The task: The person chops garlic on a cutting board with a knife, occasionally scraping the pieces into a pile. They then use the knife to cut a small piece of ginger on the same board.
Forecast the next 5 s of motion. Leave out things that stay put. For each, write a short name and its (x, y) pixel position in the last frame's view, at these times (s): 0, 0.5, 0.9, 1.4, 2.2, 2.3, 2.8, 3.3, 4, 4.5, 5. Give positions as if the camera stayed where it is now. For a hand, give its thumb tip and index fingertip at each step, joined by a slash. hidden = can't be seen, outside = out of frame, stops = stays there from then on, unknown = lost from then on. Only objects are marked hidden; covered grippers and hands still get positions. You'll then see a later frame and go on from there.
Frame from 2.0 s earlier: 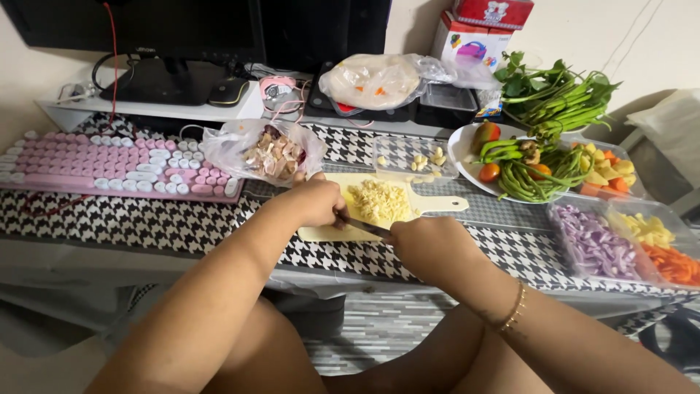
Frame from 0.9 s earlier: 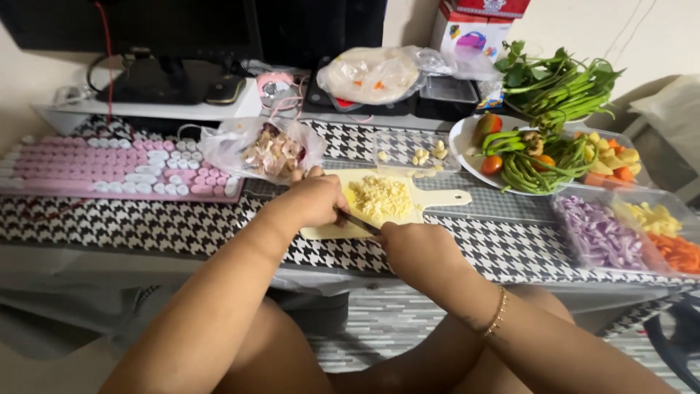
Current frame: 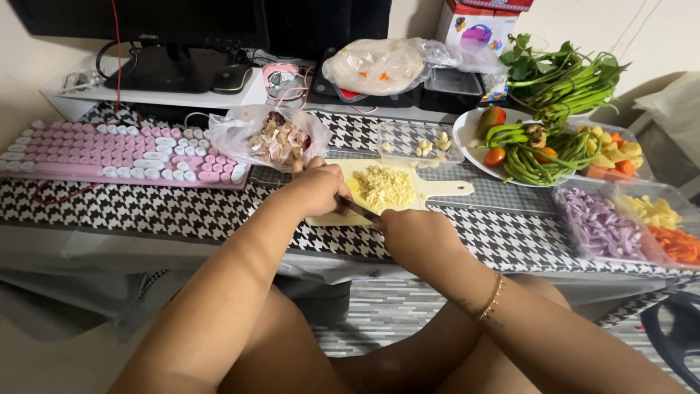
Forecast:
kitchen knife with black handle: (370, 216) (369, 219) (396, 222) (375, 207) (363, 205) (364, 205) (368, 202) (364, 209) (363, 201) (363, 206) (361, 209)
left hand: (331, 204)/(349, 203) (338, 217)/(350, 209) (354, 207)/(351, 208) (346, 204)/(351, 206) (354, 219)/(345, 210) (344, 201)/(348, 203) (342, 202)/(345, 207) stops
right hand: (389, 230)/(389, 232) (383, 233)/(396, 236) (413, 236)/(432, 244) (395, 231)/(400, 236) (381, 236)/(386, 230) (380, 239)/(387, 233) (385, 230)/(389, 228) (382, 238)/(385, 232) (381, 230)/(384, 227) (379, 232)/(383, 229) (377, 238)/(383, 232)

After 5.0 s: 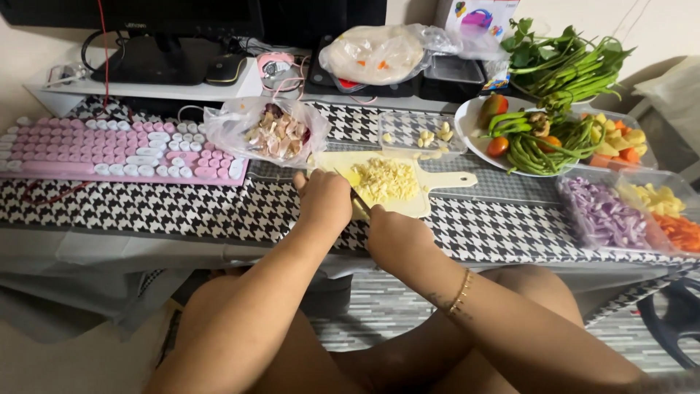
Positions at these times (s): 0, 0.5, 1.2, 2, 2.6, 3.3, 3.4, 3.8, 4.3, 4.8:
kitchen knife with black handle: (362, 205) (361, 198) (401, 184) (448, 183) (443, 184) (439, 187) (410, 209) (403, 206) stops
peeled garlic clove: (388, 138) (388, 138) (388, 138) (388, 138) hidden hidden hidden hidden (350, 189) (347, 190)
left hand: (337, 197)/(341, 199) (336, 197)/(340, 198) (358, 181)/(360, 184) (371, 158)/(383, 145) (387, 128)/(389, 134) (331, 154)/(335, 143) (323, 162)/(327, 145) (346, 192)/(353, 175) (352, 199)/(350, 183) (355, 204)/(359, 195)
right hand: (379, 234)/(385, 227) (383, 226)/(386, 223) (416, 199)/(422, 201) (465, 198)/(480, 187) (459, 200)/(473, 191) (450, 202)/(469, 212) (426, 221)/(440, 226) (417, 219)/(433, 232) (420, 221)/(438, 230) (440, 232)/(442, 229)

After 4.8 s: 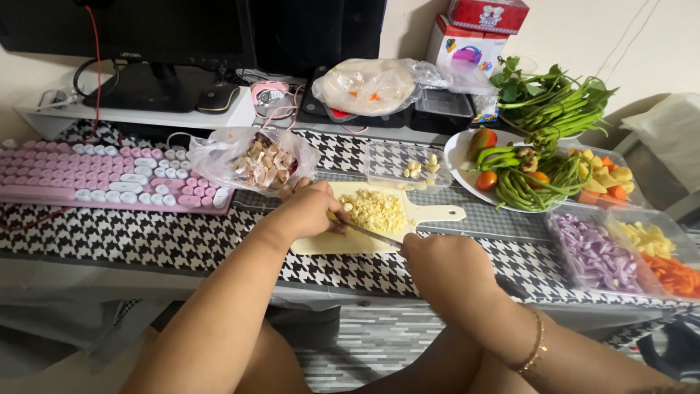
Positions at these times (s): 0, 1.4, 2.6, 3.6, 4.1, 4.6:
kitchen knife with black handle: (383, 239) (369, 245) (393, 249) (405, 263) (383, 255) (382, 254)
peeled garlic clove: (334, 219) (332, 223) (349, 228) hidden hidden hidden
left hand: (341, 234)/(346, 224) (337, 239)/(342, 229) (343, 237)/(344, 232) (335, 233)/(333, 235) (332, 230)/(332, 230) (326, 243)/(326, 239)
right hand: (424, 265)/(426, 263) (385, 261)/(401, 266) (415, 271)/(430, 278) (428, 287)/(441, 293) (405, 277)/(417, 284) (404, 276)/(414, 284)

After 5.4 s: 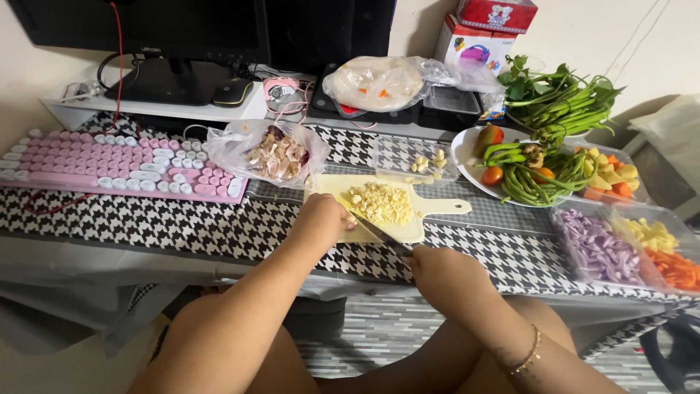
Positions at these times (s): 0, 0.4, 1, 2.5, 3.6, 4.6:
kitchen knife with black handle: (390, 241) (385, 237) (375, 232) (369, 226) (369, 232) (420, 214)
left hand: (353, 226)/(345, 224) (345, 225)/(345, 224) (345, 221)/(347, 220) (345, 225)/(347, 222) (342, 221)/(343, 222) (370, 213)/(388, 211)
right hand: (411, 260)/(421, 268) (400, 258)/(414, 264) (400, 258)/(401, 259) (389, 251)/(392, 251) (386, 253)/(393, 255) (421, 217)/(441, 223)

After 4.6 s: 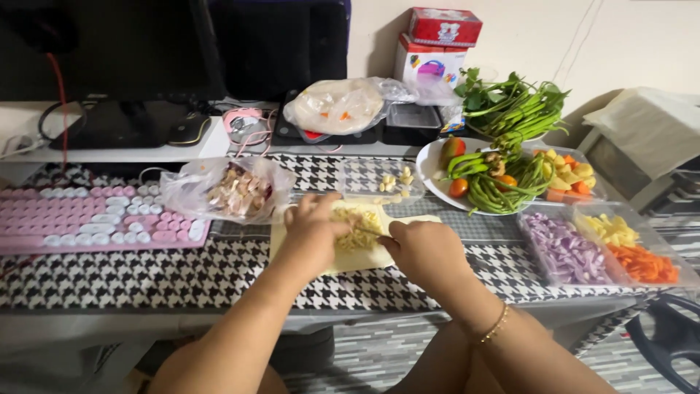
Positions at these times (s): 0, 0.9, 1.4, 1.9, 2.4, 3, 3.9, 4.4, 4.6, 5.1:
kitchen knife with black handle: (378, 235) (400, 232) (404, 233) (400, 226) (367, 248) (342, 261) (330, 257) stops
peeled garlic clove: hidden hidden hidden (336, 185) (315, 246) (314, 245) (309, 245) hidden hidden hidden
left hand: (331, 239)/(349, 234) (394, 179)/(393, 177) (398, 189)/(393, 181) (334, 193)/(332, 187) (313, 251)/(314, 246) (310, 248)/(306, 249) (308, 257)/(316, 250) (305, 254)/(314, 247) (307, 255)/(315, 251) (306, 255)/(313, 245)
right hand: (379, 239)/(400, 242) (414, 244)/(428, 234) (413, 244)/(426, 231) (420, 243)/(433, 235) (383, 265)/(398, 274) (372, 287)/(376, 286) (365, 286)/(364, 279) (360, 280)/(362, 276) (360, 282)/(359, 276) (353, 271)/(354, 273)

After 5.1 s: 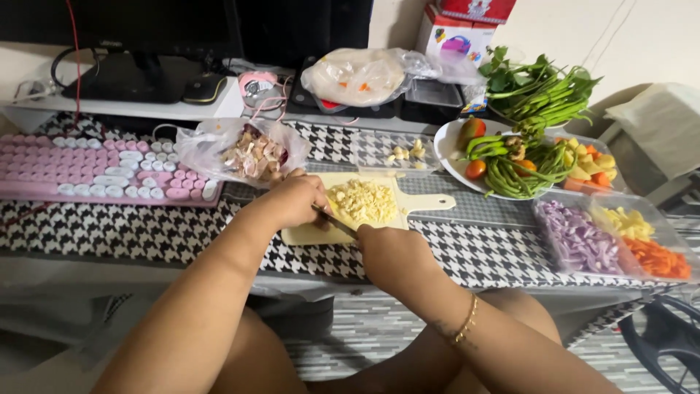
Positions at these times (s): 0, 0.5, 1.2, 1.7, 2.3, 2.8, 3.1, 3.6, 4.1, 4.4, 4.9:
kitchen knife with black handle: (343, 228) (347, 229) (381, 229) (385, 230) (361, 230) (355, 225) stops
left hand: (320, 226)/(327, 217) (323, 233)/(327, 216) (337, 227)/(340, 224) (342, 220)/(335, 225) (333, 227)/(335, 228) stops
right hand: (370, 245)/(370, 247) (372, 248)/(375, 250) (404, 246)/(417, 247) (413, 247)/(418, 253) (387, 259)/(387, 258) (380, 248)/(378, 247) (379, 248)/(379, 247) (380, 249)/(379, 249) (372, 248)/(373, 246) stops

